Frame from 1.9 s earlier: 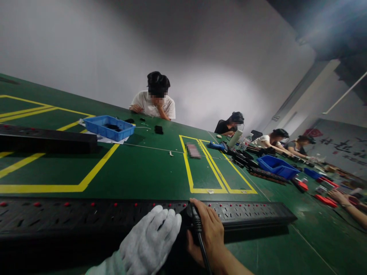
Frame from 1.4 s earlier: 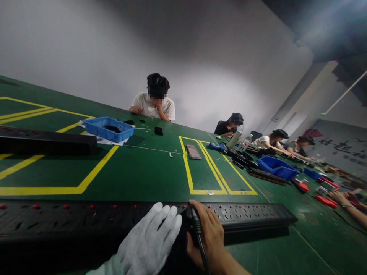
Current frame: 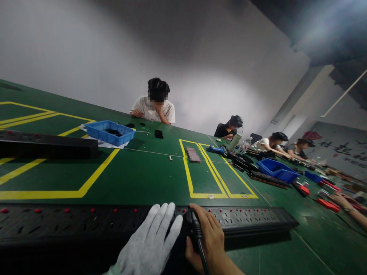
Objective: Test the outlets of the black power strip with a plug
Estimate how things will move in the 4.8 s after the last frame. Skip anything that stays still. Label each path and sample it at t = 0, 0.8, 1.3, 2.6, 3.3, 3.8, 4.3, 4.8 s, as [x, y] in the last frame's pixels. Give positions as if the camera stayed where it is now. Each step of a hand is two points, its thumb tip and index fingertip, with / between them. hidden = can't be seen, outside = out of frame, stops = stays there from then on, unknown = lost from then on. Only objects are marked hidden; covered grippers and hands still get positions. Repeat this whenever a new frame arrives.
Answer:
black plug with cord: [192, 218] [193, 220] [192, 220] [192, 219] [191, 234] [193, 229] [215, 227] [227, 215]
left hand: [170, 236]/[182, 217] [171, 235]/[182, 217] [173, 235]/[181, 216] [175, 235]/[181, 214] [168, 237]/[178, 219] [158, 233]/[174, 214] [179, 234]/[193, 214] [193, 237]/[207, 219]
right hand: [192, 235]/[194, 206] [192, 236]/[194, 207] [192, 236]/[193, 206] [191, 236]/[194, 208] [182, 233]/[177, 230] [180, 256]/[193, 247] [214, 237]/[224, 248] [227, 210]/[220, 205]

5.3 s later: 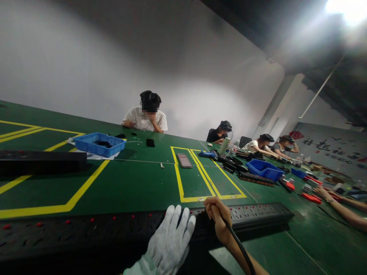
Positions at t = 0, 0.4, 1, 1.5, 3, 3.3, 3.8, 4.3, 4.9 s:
black plug with cord: [210, 209] [229, 202] [198, 204] [198, 205] [198, 223] [198, 221] [198, 218] stops
left hand: [186, 235]/[195, 217] [190, 239]/[193, 218] [177, 236]/[182, 216] [176, 236]/[182, 216] [188, 237]/[191, 219] [189, 236]/[191, 218] [191, 241]/[194, 228] [192, 239]/[196, 227] [192, 243]/[195, 226]
right hand: [212, 202]/[205, 205] [233, 203]/[228, 210] [197, 197]/[192, 201] [197, 199]/[191, 205] [195, 224]/[188, 222] [196, 234]/[199, 211] [202, 226]/[200, 212] [202, 224]/[199, 212] [204, 226]/[199, 214]

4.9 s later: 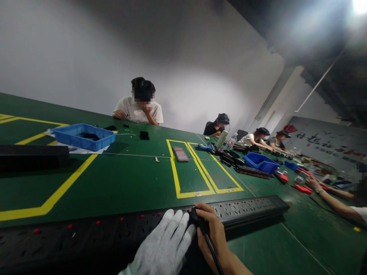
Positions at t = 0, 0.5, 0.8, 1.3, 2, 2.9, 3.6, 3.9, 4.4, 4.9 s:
left hand: [189, 245]/[192, 226] [189, 246]/[191, 227] [188, 244]/[191, 229] [188, 245]/[191, 229] [187, 245]/[191, 231] [187, 247]/[192, 231] [188, 245]/[193, 231] [187, 244]/[192, 231] [188, 244]/[193, 231] [188, 243]/[193, 235]
right hand: [202, 225]/[197, 213] [200, 226]/[198, 213] [200, 227]/[197, 214] [200, 227]/[198, 214] [200, 225]/[198, 214] [201, 227]/[198, 214] [201, 225]/[197, 212] [200, 225]/[197, 212] [200, 225]/[197, 213] [197, 233]/[197, 213]

